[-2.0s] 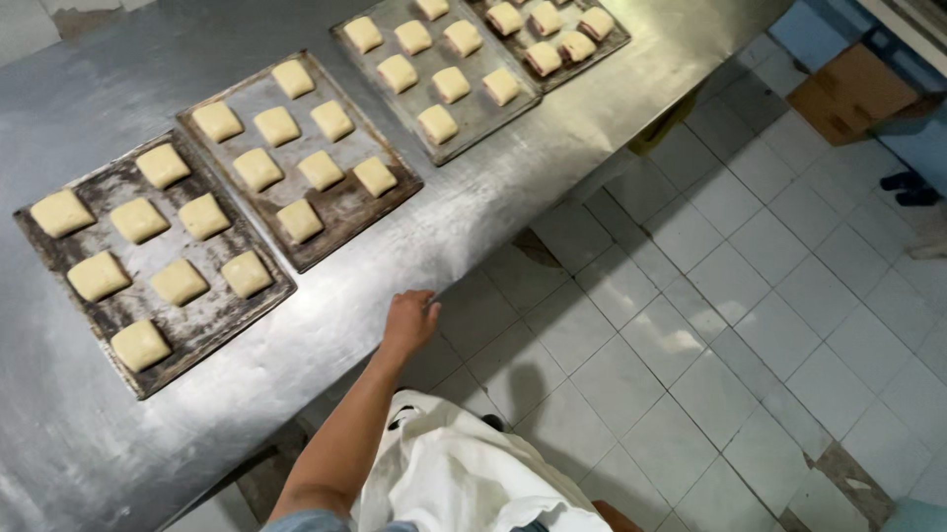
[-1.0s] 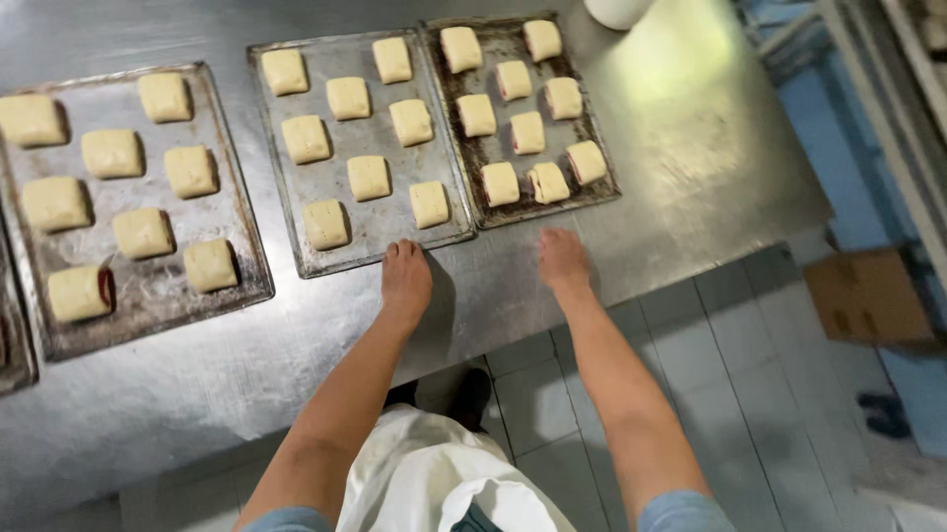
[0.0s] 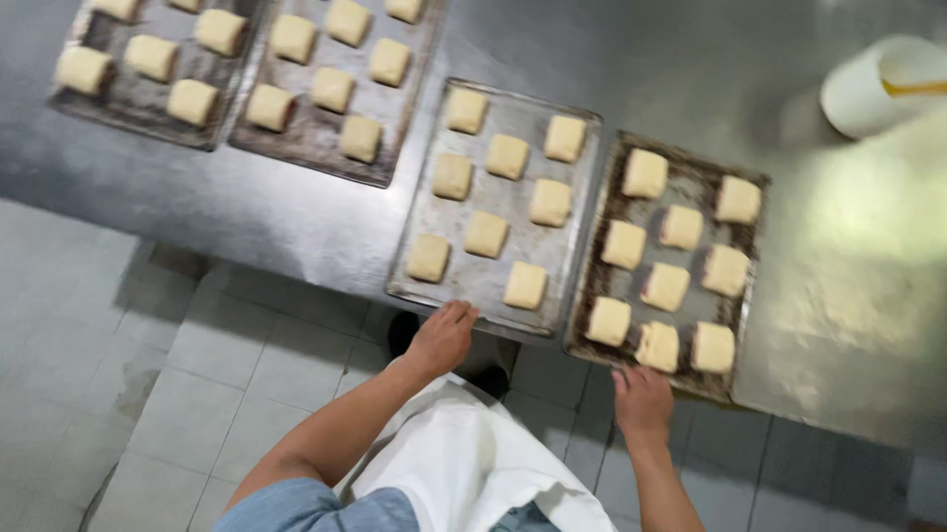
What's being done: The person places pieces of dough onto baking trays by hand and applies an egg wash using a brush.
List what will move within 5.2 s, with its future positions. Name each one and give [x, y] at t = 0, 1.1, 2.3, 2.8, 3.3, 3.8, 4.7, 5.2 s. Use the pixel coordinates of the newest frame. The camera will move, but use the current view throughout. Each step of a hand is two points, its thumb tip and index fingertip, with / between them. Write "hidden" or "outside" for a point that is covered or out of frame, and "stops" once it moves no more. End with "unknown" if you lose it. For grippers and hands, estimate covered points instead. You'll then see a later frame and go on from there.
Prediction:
small dark baking tray with nine pastries: [673, 266] [668, 167] stops
silver baking tray with eight pastries: [497, 207] [499, 142] stops
brown-stained baking tray with eight pastries: [337, 71] [334, 42] [324, 114] [324, 132] stops
blackened baking tray with eight pastries: [160, 44] outside [130, 9] hidden hidden hidden hidden hidden
white plastic egg wash container: [885, 86] [885, 86] [885, 86] [885, 86] [885, 86] [903, 17] [796, 358] [719, 406]
yellow-handled pastry brush: [914, 87] [914, 87] [914, 87] [914, 87] [914, 87] outside [934, 410] [914, 486]
left hand: [458, 323]/[467, 306] [158, 91]/[154, 76] [306, 190]/[295, 169] [736, 212]/[729, 221] [852, 29]/[817, 63] [862, 34]/[855, 44] [815, 381]/[739, 345] [749, 447]/[658, 395]
right hand: [615, 373]/[624, 370] [320, 104]/[321, 114] [434, 305]/[436, 307] [640, 423]/[640, 437] [891, 354]/[896, 362] [932, 283]/[936, 282] [867, 397]/[847, 401] [783, 406]/[786, 400]

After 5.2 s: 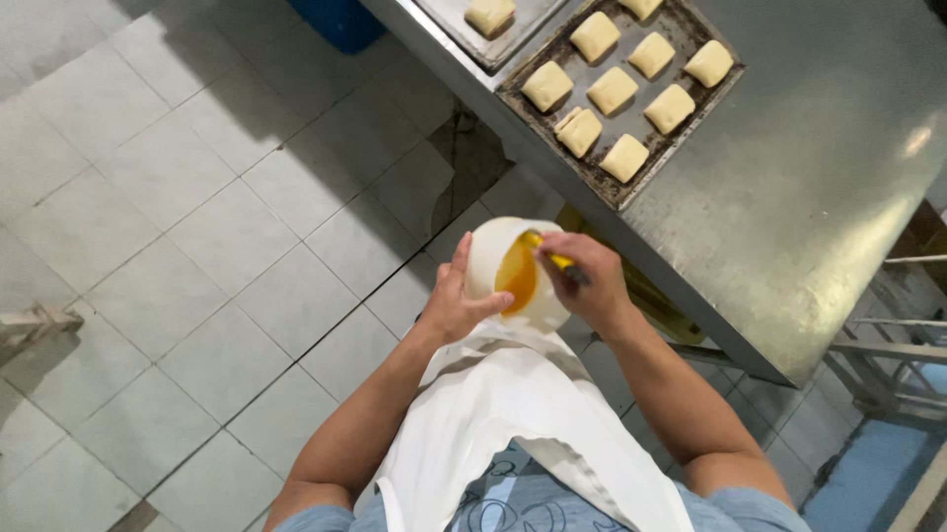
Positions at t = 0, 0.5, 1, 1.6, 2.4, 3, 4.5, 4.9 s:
white plastic egg wash container: [516, 275] [488, 220] [486, 186] [424, 152] [416, 135] [428, 144] [395, 210] [390, 239]
yellow-handled pastry brush: [553, 257] [535, 203] [551, 128] [627, 21] outside outside [672, 39] [649, 93]
left hand: [508, 296]/[467, 234] [508, 263]/[437, 197] [509, 200]/[449, 147] [428, 136]/[384, 136] [433, 112]/[394, 111] [449, 126]/[413, 121] [404, 205]/[366, 200] [394, 240]/[358, 233]
right hand: [545, 253]/[548, 243] [527, 195]/[521, 196] [548, 138]/[540, 124] [607, 32]/[613, 33] outside outside [663, 52]/[668, 47] [645, 96]/[650, 89]

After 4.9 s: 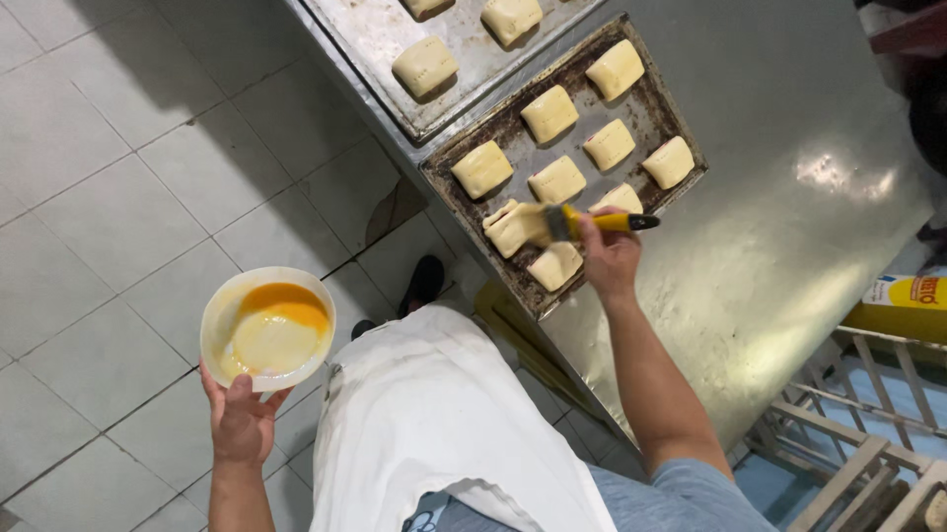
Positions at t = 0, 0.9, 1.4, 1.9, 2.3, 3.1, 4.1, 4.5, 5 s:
white plastic egg wash container: [268, 328] [265, 366] [357, 317] [386, 310] [349, 321] [259, 191] [175, 12] outside outside
yellow-handled pastry brush: [586, 222] [552, 322] [711, 189] [729, 180] [696, 173] [496, 154] outside outside outside
left hand: [245, 377]/[214, 340] [245, 415]/[216, 374] [347, 360]/[316, 323] [384, 354]/[350, 320] [342, 364]/[318, 335] [226, 231]/[195, 186] [126, 32]/[104, 29] outside outside
right hand: [582, 220]/[589, 215] [564, 321]/[570, 316] [692, 192]/[697, 191] [719, 178]/[724, 175] [705, 183]/[699, 181] [486, 162]/[498, 156] outside outside outside

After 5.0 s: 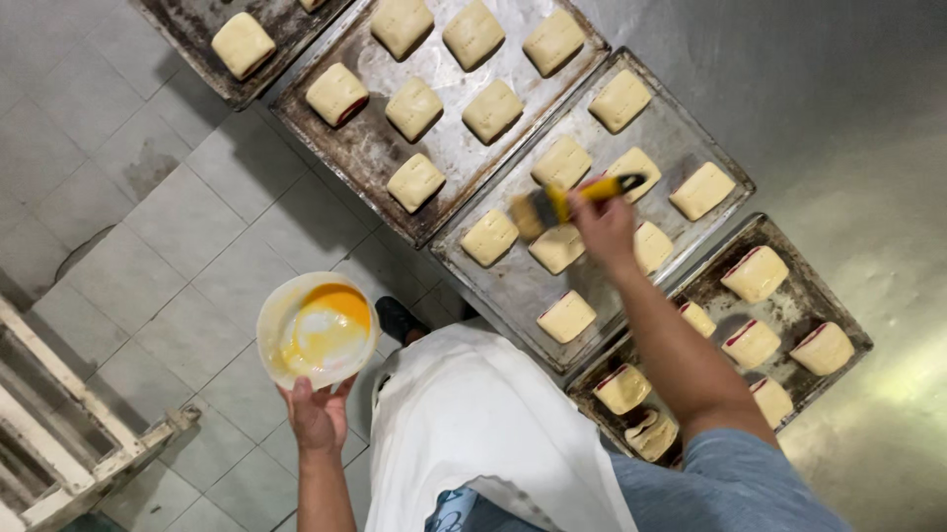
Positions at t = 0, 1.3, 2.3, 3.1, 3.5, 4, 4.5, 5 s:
white plastic egg wash container: [317, 331] [317, 335] [313, 362] [299, 434] [294, 432] [326, 418] [384, 374] [368, 341]
yellow-handled pastry brush: [577, 198] [705, 63] [609, 235] [587, 326] [532, 393] [516, 409] [369, 397] [637, 279]
left hand: [306, 378]/[287, 346] [301, 377]/[294, 349] [295, 399]/[294, 375] [282, 472]/[277, 448] [280, 470]/[271, 445] [315, 455]/[293, 426] [385, 421]/[334, 378] [348, 389]/[346, 344]
right hand: [571, 195]/[576, 189] [683, 81]/[688, 74] [605, 253]/[605, 245] [591, 316]/[596, 310] [561, 398]/[551, 388] [523, 415]/[521, 414] [361, 409]/[356, 399] [651, 272]/[656, 267]

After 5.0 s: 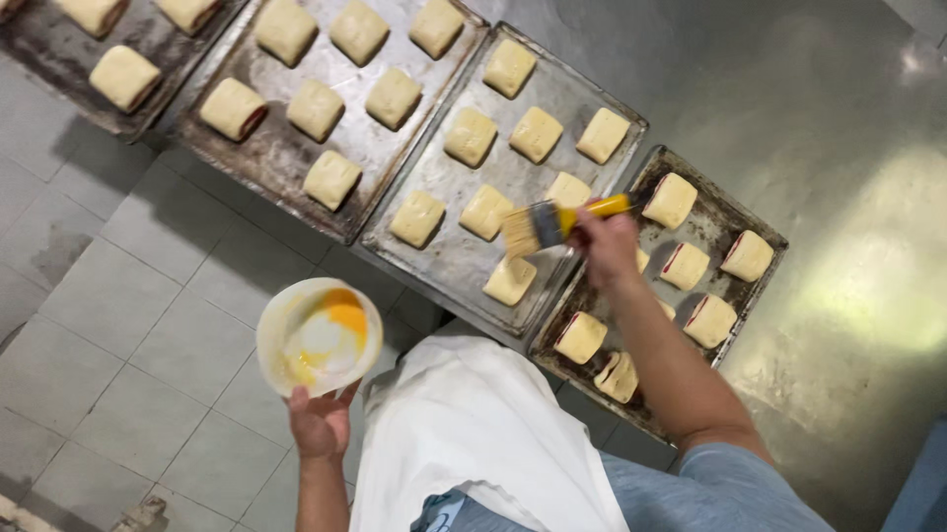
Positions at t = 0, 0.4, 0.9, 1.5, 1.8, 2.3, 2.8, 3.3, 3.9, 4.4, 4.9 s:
white plastic egg wash container: [320, 337] [302, 323] [284, 316] [272, 334] [252, 331] [234, 284] [135, 255] [69, 223] [22, 218] [8, 189] [9, 189]
yellow-handled pastry brush: [570, 219] [590, 188] [640, 159] [648, 121] [614, 167] [193, 289] [199, 228] [254, 76] [284, 18] [226, 52] outside
left hand: [304, 386]/[298, 348] [288, 367]/[287, 338] [274, 356]/[271, 328] [259, 375]/[255, 348] [239, 372]/[238, 339] [221, 338]/[171, 303] [135, 303]/[73, 278] [28, 270]/[48, 248] outside outside outside
right hand: [580, 207]/[585, 203] [593, 202]/[589, 194] [642, 159]/[646, 150] [638, 134]/[638, 128] [606, 176]/[610, 169] [214, 298]/[181, 283] [213, 215]/[223, 210] [258, 57]/[269, 54] [277, 17]/[285, 13] [262, 48]/[241, 31] outside

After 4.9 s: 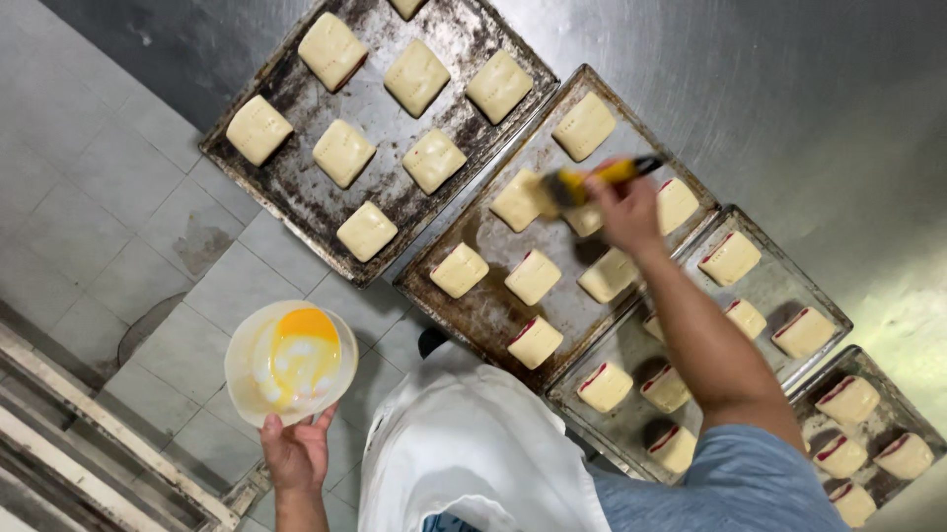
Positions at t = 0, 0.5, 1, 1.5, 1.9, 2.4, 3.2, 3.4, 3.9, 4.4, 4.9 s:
white plastic egg wash container: [291, 364] [296, 371] [304, 378] [285, 423] [265, 480] [255, 481] [272, 473] [297, 469] [378, 444] [418, 388] [407, 386]
yellow-handled pastry brush: [596, 179] [605, 135] [621, 219] [581, 269] [504, 349] [576, 317] [549, 407] [576, 418] [368, 469] [542, 341] [630, 300]
left hand: [276, 416]/[272, 375] [279, 424]/[279, 383] [289, 434]/[286, 389] [267, 478]/[271, 425] outside/[255, 477] outside/[245, 483] outside/[262, 476] [284, 519]/[270, 469] [369, 485]/[322, 434] [406, 442]/[358, 395] [400, 442]/[362, 396]
right hand: [587, 185]/[592, 179] [616, 140]/[617, 129] [626, 233]/[625, 221] [600, 267]/[606, 264] [520, 354]/[518, 348] [571, 324]/[575, 319] [556, 409]/[559, 403] [568, 417]/[579, 415] [379, 476]/[360, 471] [560, 343]/[564, 332] [633, 323]/[626, 314]

